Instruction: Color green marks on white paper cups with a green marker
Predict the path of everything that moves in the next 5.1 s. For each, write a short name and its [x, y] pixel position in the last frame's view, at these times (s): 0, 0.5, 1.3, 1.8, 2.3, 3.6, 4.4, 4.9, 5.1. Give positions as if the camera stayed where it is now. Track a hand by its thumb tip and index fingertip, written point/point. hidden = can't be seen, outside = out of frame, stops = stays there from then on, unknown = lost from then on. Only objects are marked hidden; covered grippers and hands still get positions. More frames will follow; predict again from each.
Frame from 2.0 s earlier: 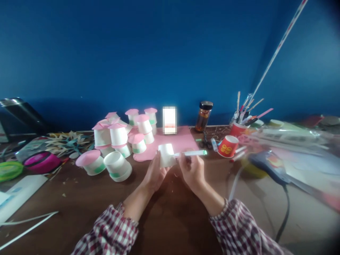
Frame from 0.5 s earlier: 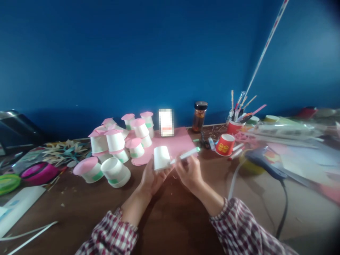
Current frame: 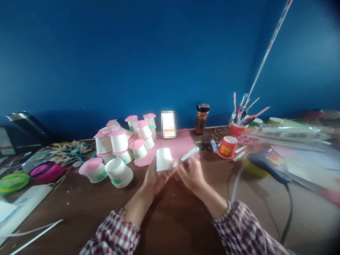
white marker with green end: [186, 157] [193, 156] [183, 167] [185, 160] [184, 163] [185, 161] stops
right hand: [178, 162]/[180, 168] [183, 156]/[181, 156] [174, 165]/[171, 163] [177, 161]/[175, 162] [174, 162]/[173, 164] [177, 161]/[176, 163] stops

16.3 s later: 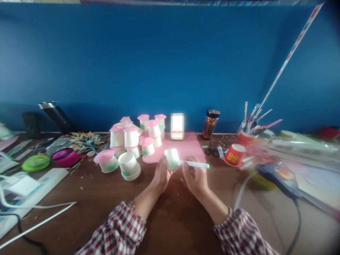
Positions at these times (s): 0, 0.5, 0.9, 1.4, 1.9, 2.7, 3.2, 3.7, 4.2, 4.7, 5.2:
white paper cup: [172, 159] [172, 159] [172, 159] [172, 159] [171, 159] [172, 159] [171, 159] [168, 158] stops
white marker with green end: [193, 164] [194, 162] [195, 162] [195, 162] [194, 162] [193, 163] [191, 162] [187, 165] [185, 167] [189, 163] [198, 160]
right hand: [184, 162]/[183, 165] [185, 161]/[184, 163] [185, 160]/[185, 163] [185, 161]/[184, 163] [185, 162]/[184, 165] [184, 163]/[183, 166] [182, 164]/[182, 169] [186, 164]/[182, 153] [183, 164]/[181, 161] [184, 163]/[187, 171] [190, 157]/[186, 162]

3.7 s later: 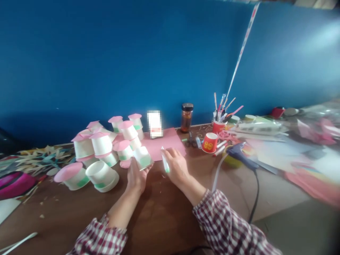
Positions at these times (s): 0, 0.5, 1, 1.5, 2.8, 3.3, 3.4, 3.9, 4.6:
white marker with green end: [165, 161] [163, 164] [166, 160] [174, 155] [175, 156] [173, 156] [175, 151] [168, 158] [167, 158]
right hand: [165, 161]/[159, 150] [160, 162]/[159, 159] [161, 161]/[165, 168] [166, 153]/[164, 159] [166, 153]/[166, 149] [165, 153]/[164, 150] [164, 151]/[163, 152] [157, 157]/[159, 159] [156, 160]/[157, 162]

